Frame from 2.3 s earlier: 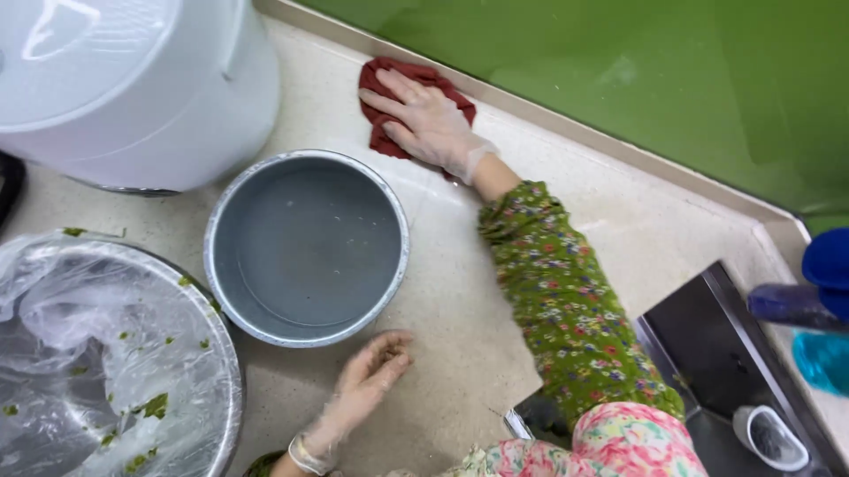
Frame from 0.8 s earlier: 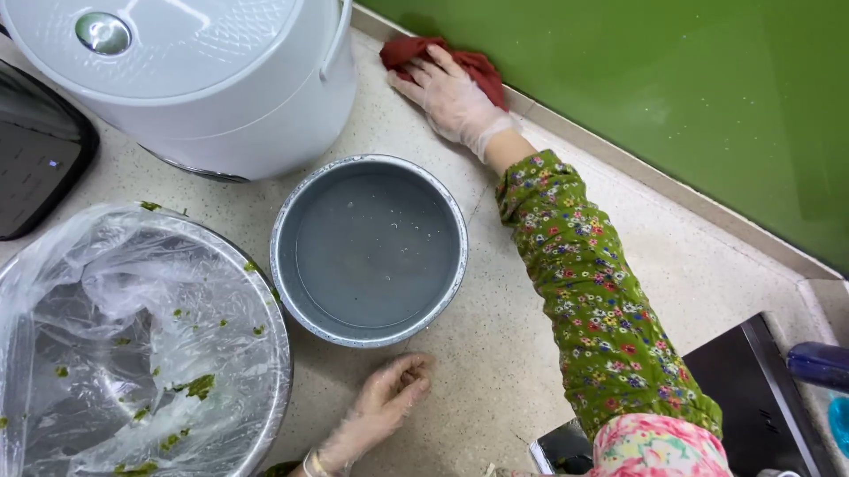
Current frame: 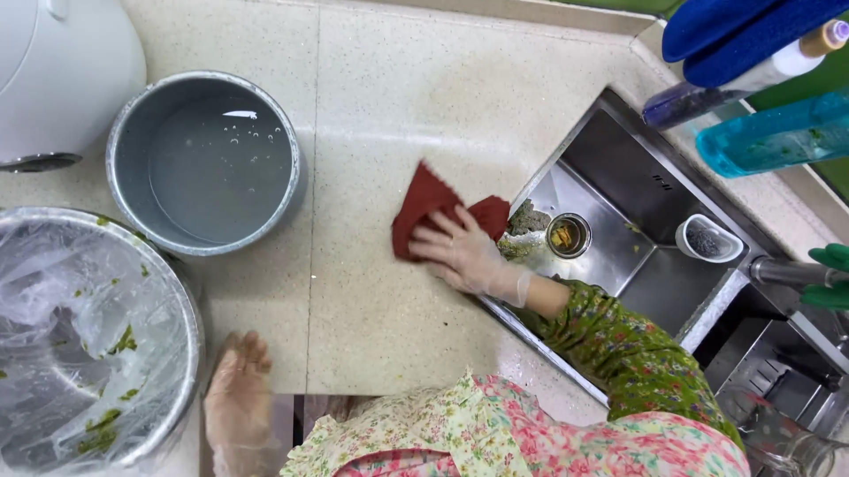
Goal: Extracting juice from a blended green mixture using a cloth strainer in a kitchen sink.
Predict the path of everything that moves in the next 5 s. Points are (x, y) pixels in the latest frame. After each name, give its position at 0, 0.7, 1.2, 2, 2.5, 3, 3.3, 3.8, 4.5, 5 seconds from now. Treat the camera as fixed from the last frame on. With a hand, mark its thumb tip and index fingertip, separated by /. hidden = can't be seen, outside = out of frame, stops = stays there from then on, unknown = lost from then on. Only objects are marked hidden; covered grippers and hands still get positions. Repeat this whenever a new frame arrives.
dark red cleaning cloth: (440, 219) (535, 190) (493, 301) (477, 312) (338, 296) (80, 327) (299, 328) (574, 255) (545, 248) (556, 101)
large steel bowl lined with plastic: (69, 342) (75, 357) (211, 382) (509, 123) (497, 111) (497, 111) (497, 111) (543, 107) (457, 121) (388, 112)
left hand: (235, 354)/(237, 332) (145, 443)/(153, 414) outside (473, 219)/(487, 222) (290, 395)/(261, 354) (164, 476)/(163, 444) (261, 372)/(258, 323) (454, 183)/(452, 174) (366, 224)/(366, 215) (307, 221)/(309, 210)
right hand: (429, 271)/(414, 248) (504, 203)/(540, 183) (503, 319)/(483, 304) (483, 341)/(474, 306) (336, 327)/(310, 297) (98, 376)/(71, 364) (287, 371)/(263, 359) (608, 250)/(607, 224) (590, 160)/(551, 145) (528, 88)/(553, 57)

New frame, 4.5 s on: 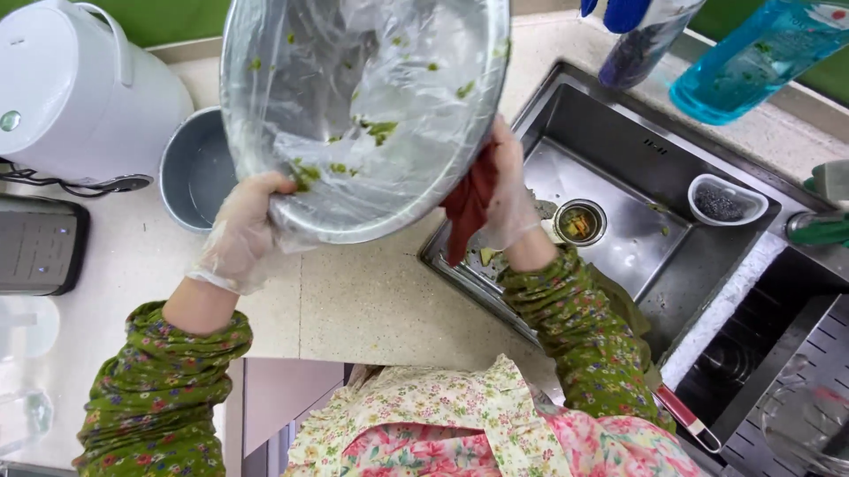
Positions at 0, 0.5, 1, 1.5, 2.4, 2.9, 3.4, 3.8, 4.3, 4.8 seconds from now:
dark red cleaning cloth: (470, 199) (503, 74) (432, 203) (737, 258) (678, 241) (624, 238) (640, 223) (588, 228) (641, 235) (627, 211)
large steel bowl lined with plastic: (363, 93) (333, 105) (394, 90) (410, 97) (435, 94) (430, 97) stops
left hand: (287, 180)/(297, 177) (263, 190)/(273, 186) (324, 169)/(335, 165) (382, 162)/(382, 154) (337, 76)/(332, 60) (500, 83)/(499, 40) (648, 226)/(665, 235) (634, 225)/(634, 243) (640, 203)/(618, 223) (634, 218)/(645, 240)
right hand: (487, 106)/(453, 100) (473, 68)/(493, 36) (362, 220)/(348, 186) (767, 235)/(745, 225) (690, 219)/(685, 206) (665, 234)/(669, 237) (676, 219)/(676, 216) (682, 223)/(640, 231) (659, 227)/(649, 225) (637, 216)/(634, 220)

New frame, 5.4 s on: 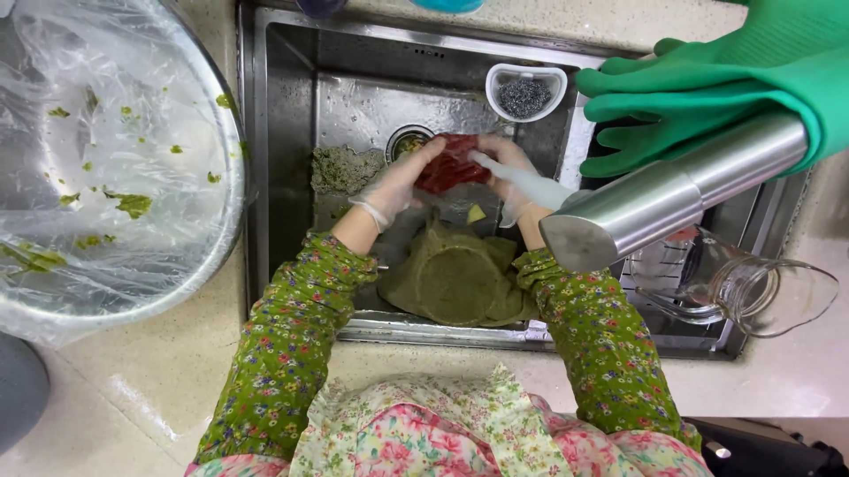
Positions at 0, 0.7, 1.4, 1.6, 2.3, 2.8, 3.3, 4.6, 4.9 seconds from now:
dark red cleaning cloth: (452, 163) (451, 160) (458, 171) (460, 166) (457, 144) (455, 128) (437, 224) (442, 267) (431, 215)
left hand: (447, 148)/(449, 156) (449, 144)/(457, 144) (455, 127)/(470, 146) (461, 131)/(477, 154) (489, 175)/(482, 165) (480, 129)/(485, 139) (464, 226)/(461, 238) (473, 288)/(437, 292) (452, 231)/(440, 230)
right hand: (472, 149)/(466, 144) (470, 152)/(475, 154) (460, 194)/(452, 163) (473, 140)/(464, 129) (460, 123)/(449, 111) (598, 125)/(609, 103) (441, 193)/(418, 189) (400, 225)/(376, 215) (421, 179)/(407, 176)

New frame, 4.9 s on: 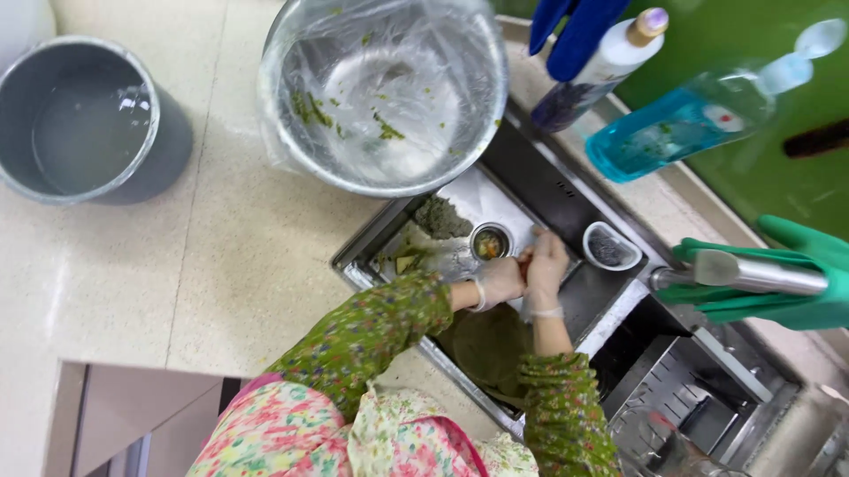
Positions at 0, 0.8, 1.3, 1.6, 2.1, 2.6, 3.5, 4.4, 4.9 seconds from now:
dark red cleaning cloth: (525, 265) (185, 309) (91, 299) (53, 262) outside outside outside outside outside
grey rice cooker inner pot: (82, 122) (79, 129) (157, 70) (171, 18) (185, 7) stops
left hand: (529, 287)/(517, 283) (78, 194)/(107, 185) (97, 131)/(113, 125) (81, 84)/(102, 78) outside outside outside outside outside
right hand: (545, 234)/(533, 228) (281, 293)/(291, 278) (199, 262)/(207, 250) (173, 238)/(188, 221) outside outside (77, 328)/(50, 285) outside outside

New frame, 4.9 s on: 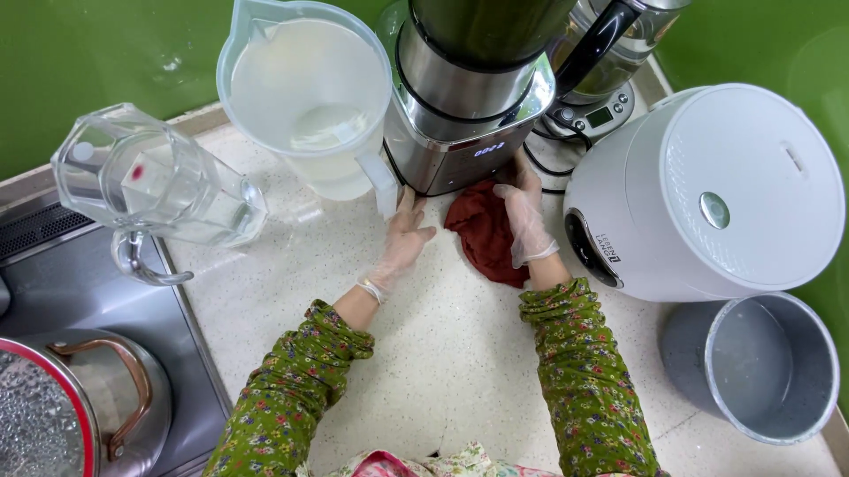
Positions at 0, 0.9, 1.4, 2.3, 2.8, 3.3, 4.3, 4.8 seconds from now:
blender jar with green mixture: (480, 33) (468, 45) outside outside outside outside (487, 134) outside
left hand: (431, 232)/(408, 180) (437, 211)/(413, 176) (426, 292)/(418, 259) (404, 311)/(412, 285) (426, 296)/(432, 257) (473, 225)/(443, 143) (484, 235)/(481, 151) outside
right hand: (499, 192)/(511, 138) (490, 169)/(511, 118) (492, 182)/(508, 145) outside outside outside outside outside

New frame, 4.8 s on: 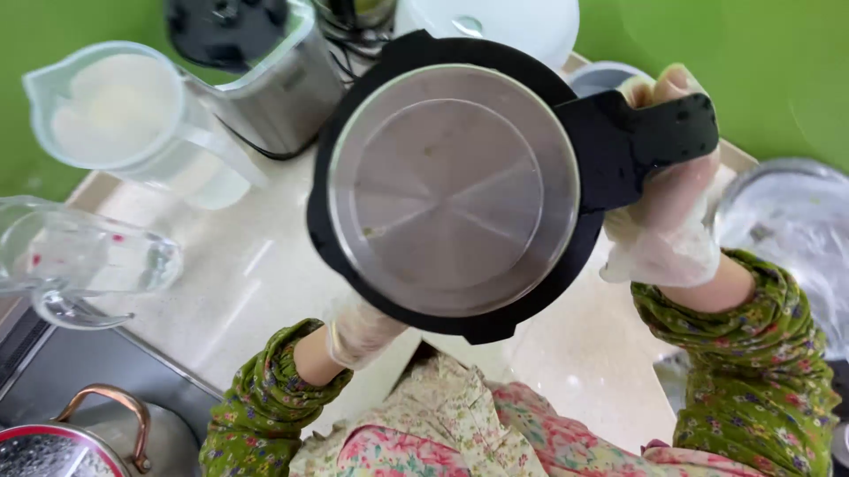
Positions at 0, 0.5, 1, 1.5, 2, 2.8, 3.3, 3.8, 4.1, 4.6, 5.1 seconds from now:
dark red cleaning cloth: (352, 150) (352, 150) (352, 150) (371, 116) (329, 82) (225, 36) outside outside outside (240, 25) (308, 95)
blender jar with green mixture: (448, 188) (683, 263) (651, 247) stops
steel blender motor base: (263, 73) (263, 73) (263, 73) (274, 64) (256, 57) (264, 61) (243, 72) (229, 50) (262, 43) (242, 59) (245, 65)
left hand: (441, 295)/(422, 224) (633, 339)/(606, 230) (384, 148)/(373, 139) (292, 136)/(285, 141) (265, 126)/(273, 139) (303, 134)/(311, 137) (301, 138)/(304, 144) (298, 129)/(308, 136) (306, 131)/(310, 140) (312, 146)/(296, 138) (331, 225)/(310, 201)
right hand: (688, 91)/(647, 111) (779, 297)/(723, 251) (488, 147)/(479, 112) (359, 107)/(360, 100) (316, 34)/(315, 28) unknown

